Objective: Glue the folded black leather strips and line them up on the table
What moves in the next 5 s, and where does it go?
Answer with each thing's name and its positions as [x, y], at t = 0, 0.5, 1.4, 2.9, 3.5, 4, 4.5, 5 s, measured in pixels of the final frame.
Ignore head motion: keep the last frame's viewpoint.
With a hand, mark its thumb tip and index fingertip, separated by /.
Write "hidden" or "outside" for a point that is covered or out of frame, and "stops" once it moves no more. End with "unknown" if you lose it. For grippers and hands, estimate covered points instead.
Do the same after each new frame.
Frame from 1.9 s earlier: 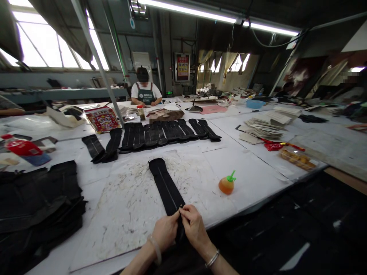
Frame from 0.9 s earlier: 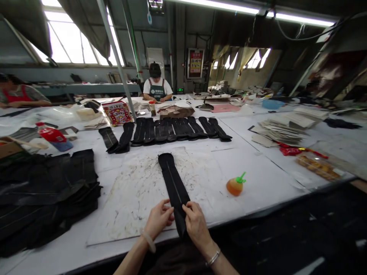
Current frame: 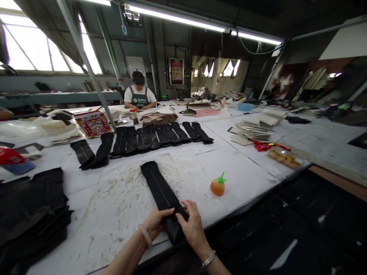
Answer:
orange glue bottle with green nozzle: [217, 186] [217, 186] [217, 186] [214, 174] [199, 175] [189, 173] [185, 170] [186, 170]
left hand: [175, 209]/[175, 206] [178, 205]/[178, 203] [176, 217]/[182, 203] [163, 204]/[170, 196] stops
right hand: [180, 214]/[179, 203] [186, 204]/[188, 196] [183, 209]/[184, 208] [220, 169]/[216, 164] [199, 177]/[200, 164] [188, 181]/[189, 161] [184, 174]/[183, 158] [186, 172]/[183, 158]

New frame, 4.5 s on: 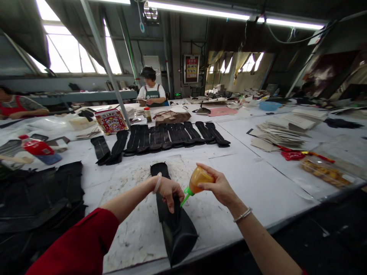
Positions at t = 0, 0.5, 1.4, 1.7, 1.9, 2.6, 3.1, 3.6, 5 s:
black leather zipper strip: [171, 211] [170, 212] [172, 210] [173, 209] [176, 204] [181, 193] [182, 189] [182, 185] [174, 192]
orange glue bottle with green nozzle: [200, 180] [201, 181] [216, 189] [221, 193] [226, 194] [239, 190] [245, 193] [248, 197] [245, 185]
left hand: [171, 217]/[177, 208] [170, 218]/[178, 209] [170, 211]/[177, 202] [172, 206]/[177, 198] [174, 200]/[178, 192] [183, 189]/[184, 184] [185, 185]/[186, 180] [188, 180]/[188, 176] [189, 168]/[178, 167]
right hand: [199, 186]/[198, 165] [200, 183]/[198, 166] [218, 191]/[212, 175] [224, 192]/[218, 179] [230, 190]/[223, 182] [244, 188]/[240, 179] [249, 192]/[249, 181] [251, 196]/[252, 182] [248, 182]/[250, 177]

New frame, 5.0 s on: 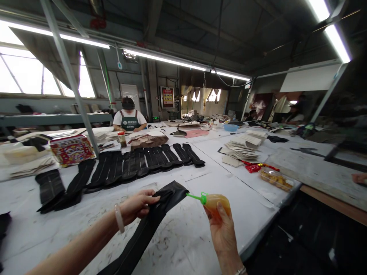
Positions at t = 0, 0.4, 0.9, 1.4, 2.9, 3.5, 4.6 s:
black leather zipper strip: [146, 231] [143, 236] [143, 237] [140, 251] [154, 233] [155, 230] [151, 234]
orange glue bottle with green nozzle: [217, 205] [214, 207] [205, 210] [209, 221] [213, 209] stops
left hand: [163, 197]/[152, 197] [166, 197]/[156, 197] [168, 197]/[158, 197] [153, 221]/[149, 210] [153, 226]/[162, 230] [165, 237]/[167, 236] [163, 245]/[163, 244]
right hand: [218, 202]/[220, 196] [216, 204]/[221, 197] [206, 209]/[213, 198] [216, 212]/[206, 214] outside/[161, 261] [173, 241]/[172, 246] [163, 253]/[165, 261]

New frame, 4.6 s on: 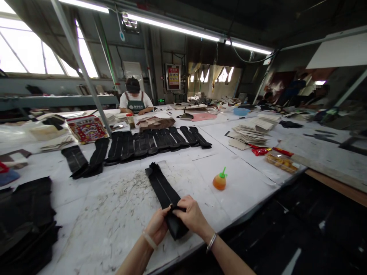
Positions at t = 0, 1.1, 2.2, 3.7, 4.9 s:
black leather zipper strip: [165, 197] [167, 202] [162, 212] [161, 212] [159, 209]
orange glue bottle with green nozzle: [220, 182] [220, 182] [216, 185] [187, 181] [196, 183]
left hand: [175, 206]/[175, 205] [175, 219]/[178, 204] [165, 214]/[170, 208] [163, 213]/[168, 209] [158, 204]/[162, 200]
right hand: [176, 211]/[177, 216] [187, 201]/[190, 200] [221, 179]/[216, 173] [183, 183]/[183, 168] [198, 182]/[194, 170]

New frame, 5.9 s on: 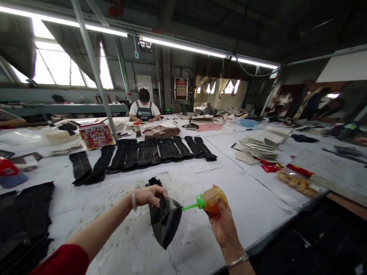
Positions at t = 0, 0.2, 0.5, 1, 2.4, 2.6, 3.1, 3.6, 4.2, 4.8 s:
black leather zipper strip: [162, 213] [163, 213] [165, 209] [166, 201] [162, 208] [163, 209] [163, 211] [152, 198] [139, 199] [201, 213]
orange glue bottle with green nozzle: [213, 201] [215, 201] [219, 203] [219, 206] [230, 198] [227, 198] [221, 202] [207, 202] [199, 207] hidden
left hand: [161, 207]/[162, 202] [162, 206]/[162, 200] [164, 202]/[164, 197] [168, 195]/[167, 191] [180, 177]/[171, 178] [181, 177]/[172, 179] [181, 175]/[172, 177] [162, 166]/[155, 169] [147, 169]/[142, 167] [186, 190]/[176, 181]
right hand: [217, 196]/[216, 187] [219, 196]/[218, 187] [223, 198]/[223, 188] [222, 203]/[222, 191] [234, 195]/[239, 190] [232, 196]/[239, 190] [226, 195]/[222, 192] [210, 202]/[203, 200] [199, 212]/[208, 204] [197, 247]/[208, 219]

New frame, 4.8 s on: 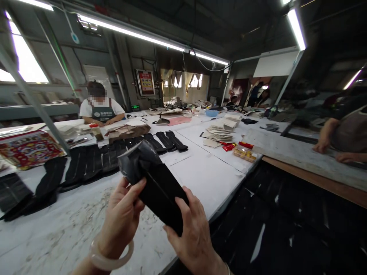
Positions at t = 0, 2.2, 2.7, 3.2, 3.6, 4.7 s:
black leather zipper strip: [163, 194] [183, 139] stops
black leather zipper strip: hidden outside outside [64, 228] [129, 225] [133, 218]
left hand: [148, 178]/[141, 174] outside outside [54, 235]/[50, 229] [135, 228]/[141, 228] [152, 227]/[151, 223]

